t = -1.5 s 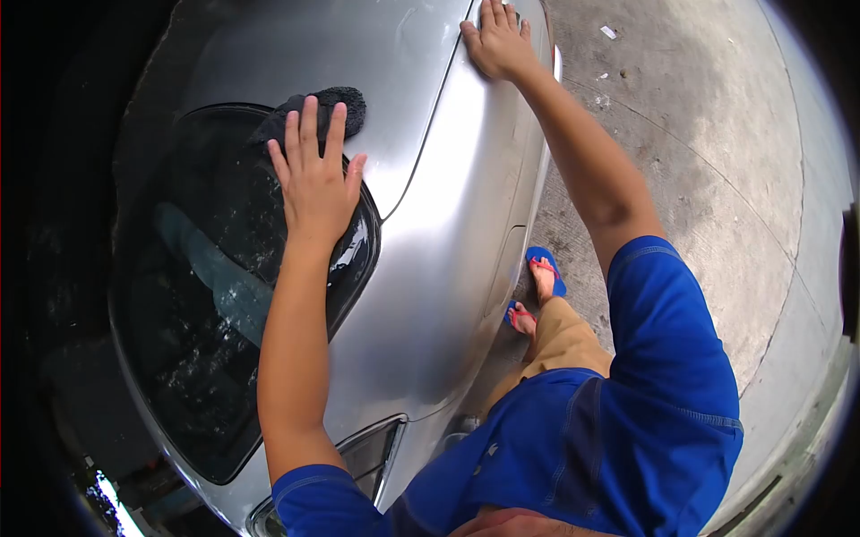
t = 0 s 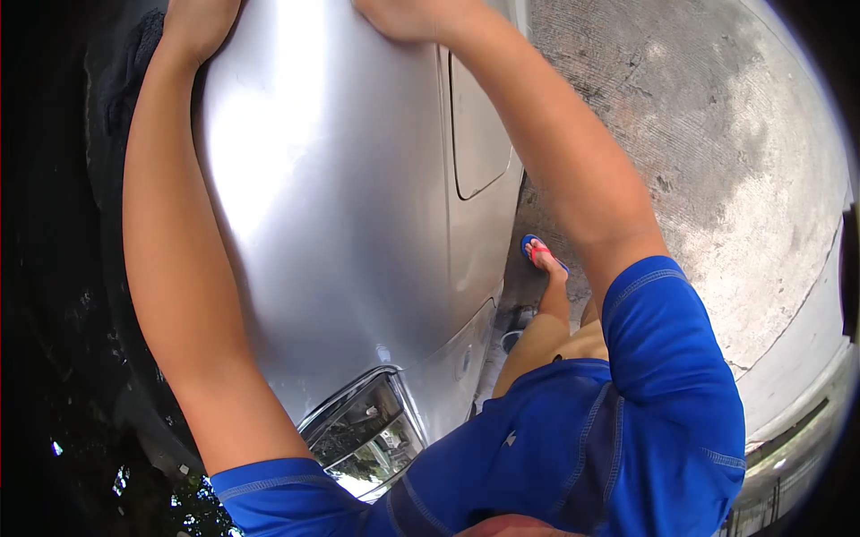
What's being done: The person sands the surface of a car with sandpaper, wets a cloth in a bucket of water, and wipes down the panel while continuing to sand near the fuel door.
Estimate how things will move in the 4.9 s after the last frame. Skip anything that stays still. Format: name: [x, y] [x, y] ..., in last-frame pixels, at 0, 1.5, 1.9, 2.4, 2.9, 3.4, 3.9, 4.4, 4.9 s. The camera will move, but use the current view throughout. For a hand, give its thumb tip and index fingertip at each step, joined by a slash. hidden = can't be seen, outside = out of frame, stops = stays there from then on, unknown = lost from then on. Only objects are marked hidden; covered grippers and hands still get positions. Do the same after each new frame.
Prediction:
dark gray sandpaper: hidden [418, 331] [427, 330] [415, 192] [395, 248] [381, 293] [412, 285] [401, 335] [450, 319]
right hand: [325, 49]/outside [400, 344]/[409, 292] [411, 330]/[422, 278] [392, 250]/[409, 171] [371, 213]/[362, 138] [376, 304]/[365, 247] [398, 310]/[405, 253] [400, 355]/[411, 311] [423, 346]/[444, 298]

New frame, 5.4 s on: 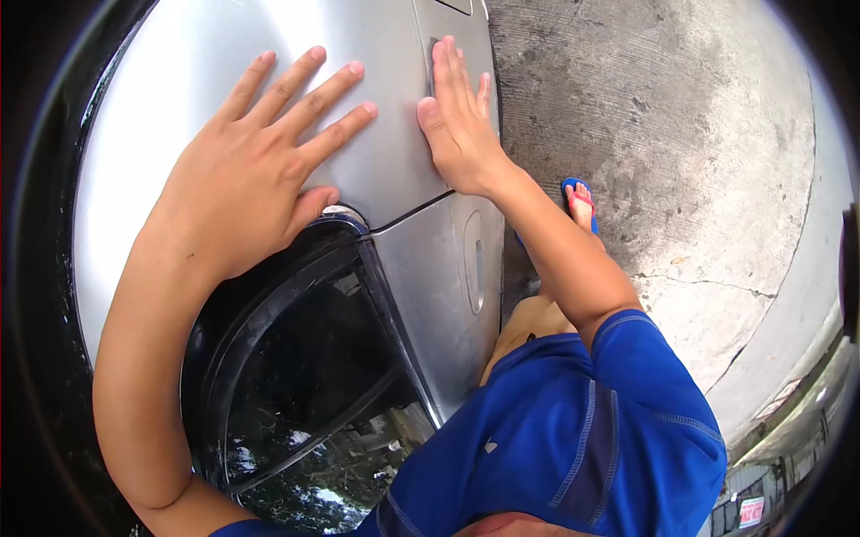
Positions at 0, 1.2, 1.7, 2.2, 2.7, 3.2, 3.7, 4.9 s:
dark gray sandpaper: [435, 70] outside [337, 26] outside [298, 30] [296, 27] [294, 24] [399, 13]
left hand: [323, 192]/[359, 90] [188, 175]/[150, 70] [191, 170]/[159, 68] [200, 158]/[166, 62] [207, 149]/[170, 62] [226, 50]/outside [223, 21]/outside [360, 93]/[348, 18]
right hand: [392, 171]/[407, 88] [296, 31]/outside [329, 72]/[327, 3] outside [301, 74]/[278, 18] outside [284, 64]/[265, 17] [387, 66]/[389, 10]

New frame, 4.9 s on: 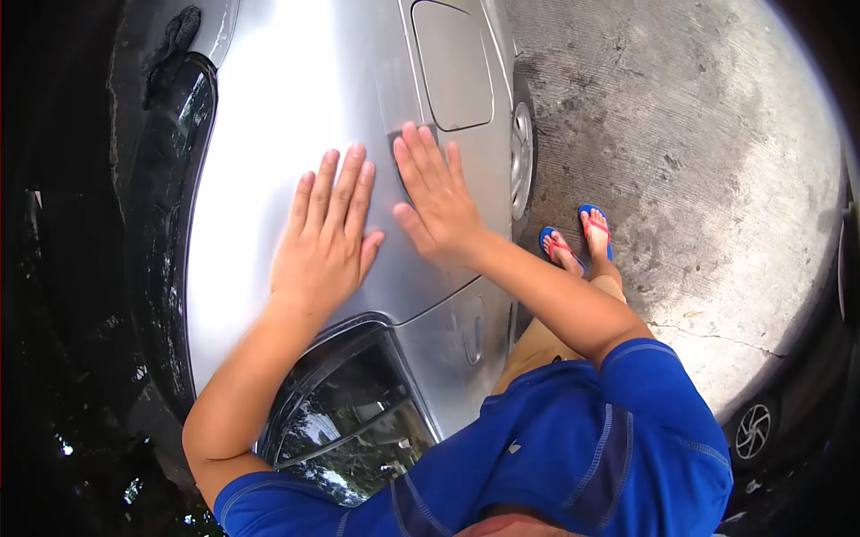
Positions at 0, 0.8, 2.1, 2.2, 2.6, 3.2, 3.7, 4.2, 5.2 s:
dark gray sandpaper: [411, 154] [380, 232] outside [245, 20] outside hidden outside outside hidden
left hand: [378, 241]/[364, 169] [307, 264]/[257, 179] [212, 22]/[206, 6] outside unknown
right hand: [400, 215]/[402, 149] [383, 258]/[356, 205] outside outside outside unknown

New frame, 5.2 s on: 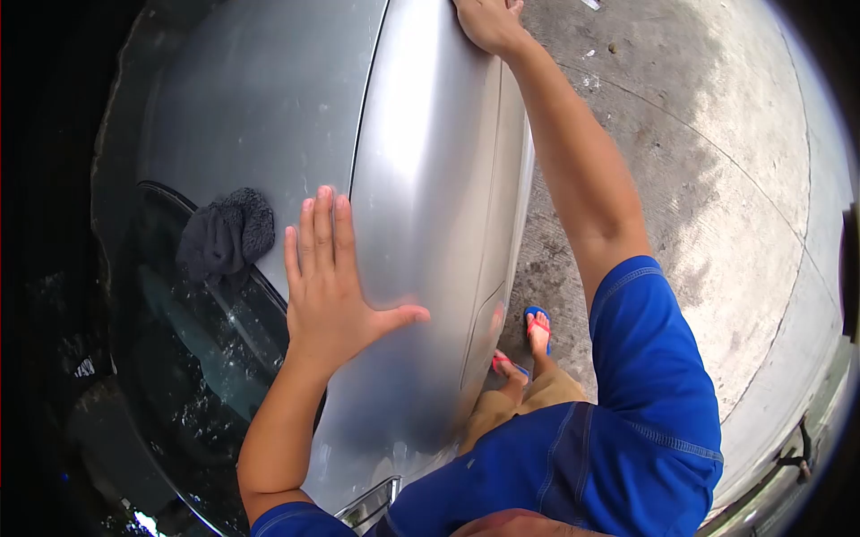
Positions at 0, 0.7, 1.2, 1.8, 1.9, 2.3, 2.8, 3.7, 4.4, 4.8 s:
dark gray sandpaper: hidden [414, 56] [406, 148] [401, 274] [405, 219] [430, 279] [454, 191] [458, 307] [472, 232] [473, 250]
right hand: [432, 7]/outside [406, 105]/[398, 61] [394, 89]/[389, 42] [394, 214]/[386, 153] [399, 210]/[392, 147] [418, 302]/[409, 246] [438, 217]/[451, 153] [442, 327]/[463, 271] [448, 284]/[477, 223] [455, 283]/[488, 221]

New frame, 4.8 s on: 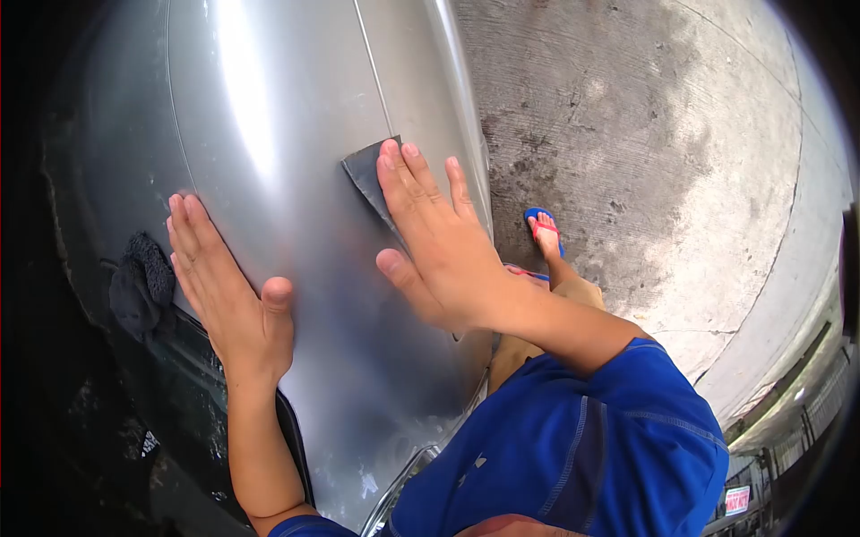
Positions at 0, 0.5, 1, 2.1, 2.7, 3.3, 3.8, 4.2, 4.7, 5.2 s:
dark gray cloth: [141, 286] [141, 286] [141, 286] [141, 286] [141, 286] [141, 286] [145, 277] [328, 454] [339, 391] [153, 141]
dark gray sandpaper: [378, 179] [375, 184] [326, 177] [268, 139] [483, 372] [647, 367] [615, 344] [541, 362] [512, 381] [451, 310]
right hand: [373, 233]/[384, 131] [386, 248]/[386, 150] [339, 283]/[320, 192] [289, 251]/[275, 153] [495, 394]/[487, 350] [650, 376]/[647, 349] [610, 354]/[606, 332] [540, 376]/[539, 347] [506, 391]/[498, 369] [451, 352]/[447, 307]

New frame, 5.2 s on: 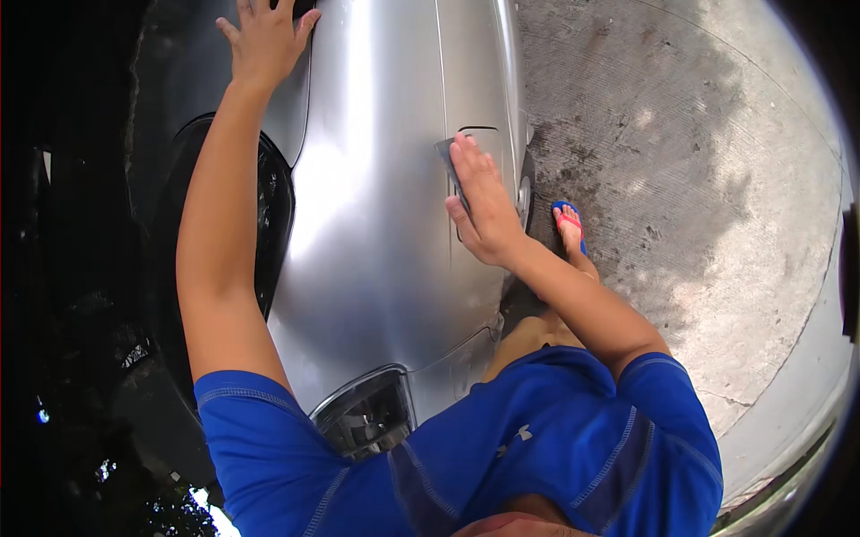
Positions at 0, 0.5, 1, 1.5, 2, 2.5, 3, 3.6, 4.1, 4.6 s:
dark gray cloth: [293, 9] hidden hidden hidden hidden hidden hidden hidden outside outside
dark gray sandpaper: [454, 165] [395, 150] [399, 118] [389, 157] [377, 207] [360, 211] [361, 139] [425, 81] [547, 229] [517, 313]
left hand: [319, 15]/outside [327, 172]/[315, 121] [322, 160]/[302, 109] [321, 161]/[306, 110] unknown
right hand: [446, 212]/[450, 159] [381, 208]/[390, 151] [388, 178]/[400, 120] [386, 217]/[385, 161] [379, 215]/[371, 161] [362, 219]/[352, 168] [364, 165]/[355, 113] [418, 84]/[431, 42] [538, 246]/[557, 213] [537, 312]/[511, 269]

